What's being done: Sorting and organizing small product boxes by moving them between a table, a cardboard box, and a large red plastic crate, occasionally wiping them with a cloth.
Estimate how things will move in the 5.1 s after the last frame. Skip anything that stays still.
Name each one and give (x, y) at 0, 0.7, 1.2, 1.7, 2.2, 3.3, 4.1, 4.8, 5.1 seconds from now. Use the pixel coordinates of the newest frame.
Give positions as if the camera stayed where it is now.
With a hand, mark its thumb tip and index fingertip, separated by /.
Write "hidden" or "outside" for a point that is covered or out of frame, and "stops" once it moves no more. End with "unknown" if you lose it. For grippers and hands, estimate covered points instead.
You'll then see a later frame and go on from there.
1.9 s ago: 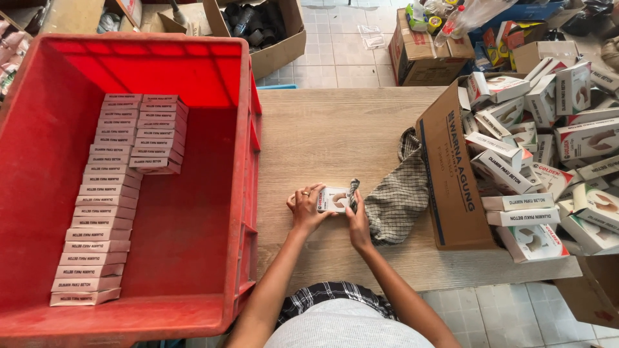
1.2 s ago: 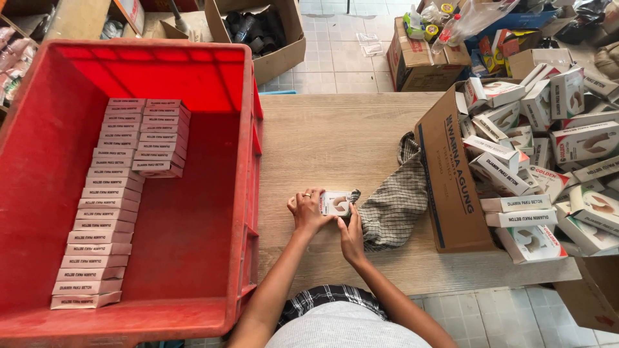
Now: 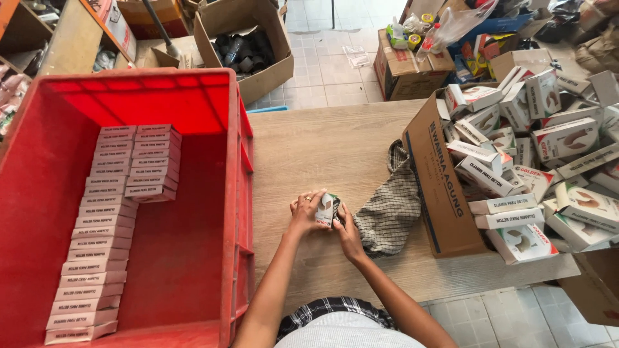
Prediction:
small white product box: (327, 209) (326, 210) (326, 210) (326, 211) (328, 213) (334, 225) stops
left hand: (327, 231)/(325, 191) (327, 231)/(325, 197) (328, 233)/(326, 198) (328, 234)/(326, 199) (324, 235)/(326, 200) (335, 252)/(329, 214) (328, 243)/(329, 213) (338, 241)/(326, 214) (337, 247)/(330, 206)
right hand: (335, 221)/(344, 203) (330, 227)/(337, 208) (329, 215)/(341, 198) (326, 213)/(339, 197) (328, 230)/(339, 213) (327, 270)/(325, 223) (331, 247)/(327, 231) (335, 247)/(333, 223) (339, 235)/(332, 217)

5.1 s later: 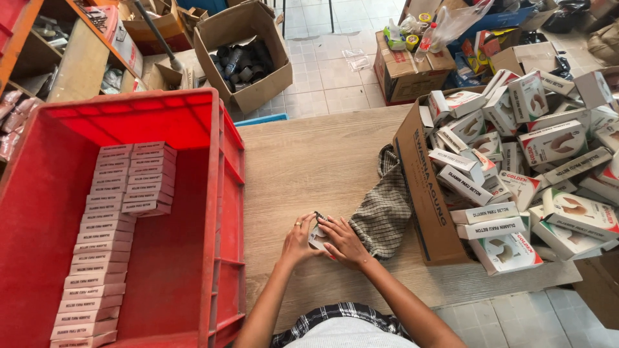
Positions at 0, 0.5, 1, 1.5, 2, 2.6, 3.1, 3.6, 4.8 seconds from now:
left hand: (323, 255)/(317, 214) (323, 251)/(314, 223) (321, 251)/(306, 223) (323, 249)/(307, 220) (309, 248)/(306, 224) (324, 269)/(313, 223) (324, 262)/(319, 221) (324, 265)/(312, 222) (331, 248)/(305, 219)
right hand: (324, 244)/(317, 226) (339, 241)/(336, 224) (329, 238)/(335, 217) (321, 262)/(332, 233) (302, 260)/(297, 240) (328, 242)/(332, 220) (330, 242)/(330, 223) (326, 248)/(332, 227) (328, 254)/(332, 231)

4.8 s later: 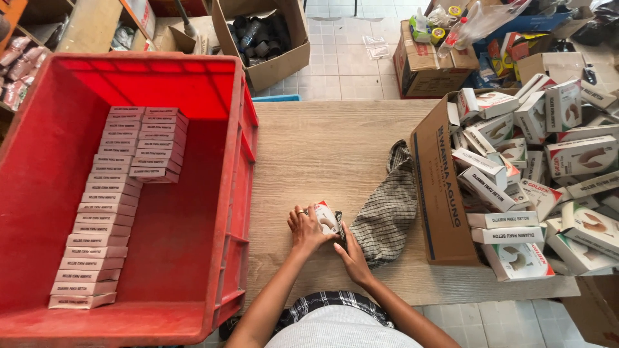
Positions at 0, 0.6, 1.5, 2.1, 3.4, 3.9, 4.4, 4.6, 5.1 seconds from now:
small white product box: (324, 218) (329, 216) (326, 214) (230, 195) (113, 194) (132, 184) (130, 185) (121, 188) (111, 191)
left hand: (337, 237)/(314, 206) (329, 233)/(309, 209) (318, 220)/(308, 211) (246, 209)/(208, 189) (90, 186)/(117, 190) (129, 183)/(133, 185) (122, 173)/(136, 184) (116, 174)/(135, 185) (127, 150)/(132, 151)
right hand: (335, 244)/(341, 221) (342, 220)/(348, 203) (329, 215)/(342, 202) (271, 193)/(278, 155) (131, 171)/(152, 173) (158, 174)/(177, 175) (161, 176)/(176, 180) (136, 182)/(156, 183) (132, 167)/(146, 165)

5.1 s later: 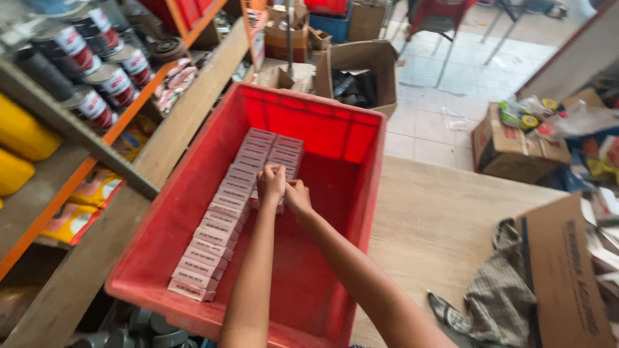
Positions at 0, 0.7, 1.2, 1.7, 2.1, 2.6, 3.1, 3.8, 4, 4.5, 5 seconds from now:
small white product box: (271, 201) (284, 205) stops
small white product box: outside outside outside outside outside outside outside (533, 217) (482, 231) (414, 251) (420, 261)
left hand: (282, 168)/(278, 169) (506, 179)/(497, 175) outside outside outside outside outside (528, 218)/(527, 199) (473, 215)/(480, 209) (415, 226)/(418, 233) (426, 274)/(412, 240)
right hand: (281, 184)/(285, 184) (494, 207)/(493, 195) outside outside outside outside outside (546, 279)/(573, 262) (470, 290)/(496, 269) (398, 311)/(413, 282) (443, 328)/(444, 306)

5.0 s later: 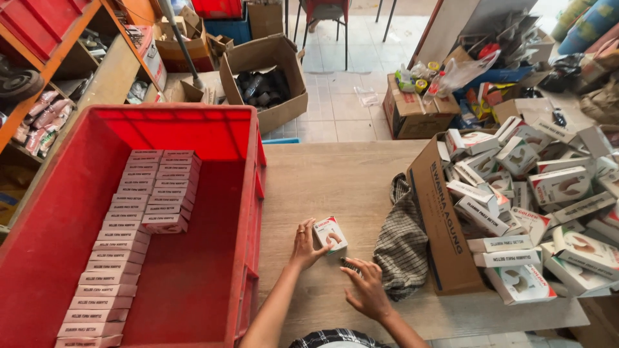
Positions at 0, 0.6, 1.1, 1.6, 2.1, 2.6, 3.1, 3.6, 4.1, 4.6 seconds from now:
checkered cloth: (401, 244) (392, 237) (389, 237) (387, 237) (388, 237) (389, 235) (389, 235) (388, 235) (389, 234) (392, 230)
small white product box: (330, 235) (331, 242) (332, 247) stops
left hand: (332, 246)/(314, 219) (324, 268)/(324, 225) stops
right hand: (346, 290)/(342, 271) (328, 249)/(324, 241) (319, 272)/(321, 243) (318, 274)/(318, 255) (317, 274)/(320, 249) (319, 258)/(322, 238) (322, 269)/(319, 251) (330, 273)/(327, 258) (324, 267)/(325, 251) (334, 265)/(335, 249)

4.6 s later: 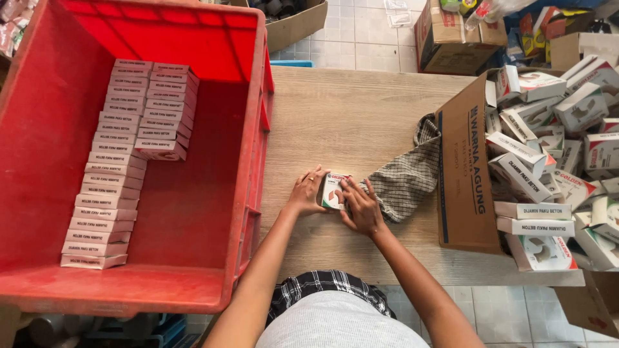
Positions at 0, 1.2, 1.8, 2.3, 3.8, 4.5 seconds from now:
right hand: (339, 211)/(341, 194) (328, 227)/(328, 205) (334, 195)/(340, 179) (327, 201)/(333, 183) (323, 216)/(328, 195) (335, 196)/(345, 180)

